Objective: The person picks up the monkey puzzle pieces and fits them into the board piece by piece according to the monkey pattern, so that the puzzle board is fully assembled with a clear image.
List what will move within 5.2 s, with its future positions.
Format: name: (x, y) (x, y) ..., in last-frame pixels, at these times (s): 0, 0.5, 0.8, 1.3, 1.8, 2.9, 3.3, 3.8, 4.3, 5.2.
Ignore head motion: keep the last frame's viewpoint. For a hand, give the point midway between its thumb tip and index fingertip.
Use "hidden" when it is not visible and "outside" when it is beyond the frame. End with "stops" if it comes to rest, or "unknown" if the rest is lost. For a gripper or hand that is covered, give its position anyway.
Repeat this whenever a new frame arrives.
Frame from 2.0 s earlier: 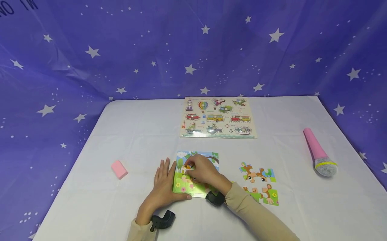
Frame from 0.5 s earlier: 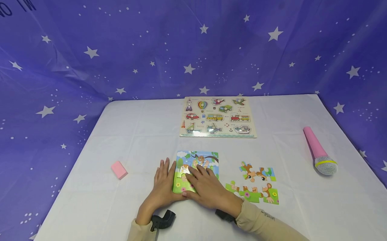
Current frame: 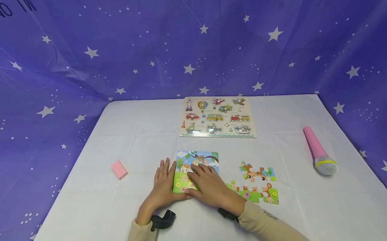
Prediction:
puzzle piece with monkey face: (249, 172) (249, 172) (249, 172) (247, 170) (248, 169) (249, 166) (235, 168) (210, 170) (200, 171) (197, 171)
right hand: (186, 183) (219, 171) (246, 165) (248, 170) (249, 170) (243, 165) (229, 166) (204, 165) (195, 171) (195, 169)

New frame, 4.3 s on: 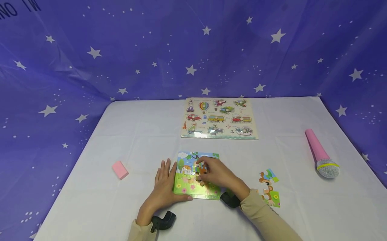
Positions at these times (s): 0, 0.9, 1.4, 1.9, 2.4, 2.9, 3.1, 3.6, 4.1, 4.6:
right hand: (196, 172) (196, 170) (199, 187) (197, 186) (196, 189) (196, 188) (196, 185) (235, 172) (271, 168) (270, 174)

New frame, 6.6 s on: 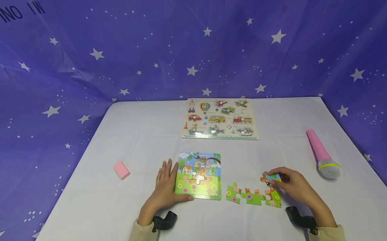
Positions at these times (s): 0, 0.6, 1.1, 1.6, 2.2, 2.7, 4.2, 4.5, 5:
blue puzzle piece with monkey ear: (270, 178) (256, 176) (223, 176) (210, 173) stops
right hand: (269, 179) (255, 176) (222, 178) (209, 174) (208, 174) (207, 175) (209, 190) stops

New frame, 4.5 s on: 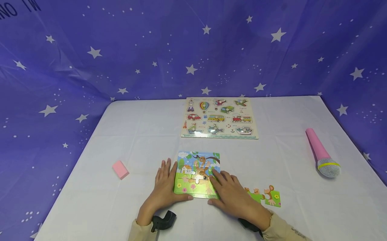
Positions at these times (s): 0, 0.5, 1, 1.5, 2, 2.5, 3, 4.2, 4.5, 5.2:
right hand: (207, 190) (207, 189) (202, 187) (203, 187) (222, 188) (228, 190) (229, 195) (225, 193) stops

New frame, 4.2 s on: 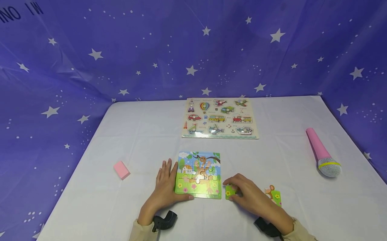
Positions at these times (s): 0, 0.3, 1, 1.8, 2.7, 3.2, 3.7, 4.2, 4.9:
green corner puzzle piece with yellow flower: (231, 192) (230, 192) (229, 192) (202, 171) (185, 180) (182, 185) stops
right hand: (226, 193) (224, 193) (226, 193) (200, 167) (182, 177) (181, 181) (181, 182) (181, 182) (218, 173)

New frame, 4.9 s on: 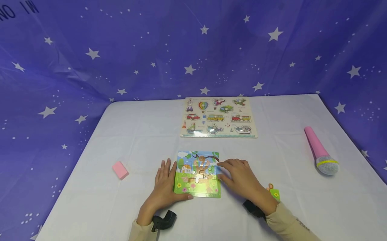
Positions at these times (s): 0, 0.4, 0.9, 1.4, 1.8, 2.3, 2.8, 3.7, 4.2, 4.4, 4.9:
green puzzle piece with pink flower: (251, 195) (251, 195) (251, 195) (251, 195) (251, 194) (251, 195) (250, 196) (225, 177) (203, 175) (198, 178) (197, 183)
right hand: (217, 172) (241, 177) (246, 187) (247, 194) (247, 197) (246, 197) (243, 197) (221, 175) (199, 171) (195, 175) (194, 182)

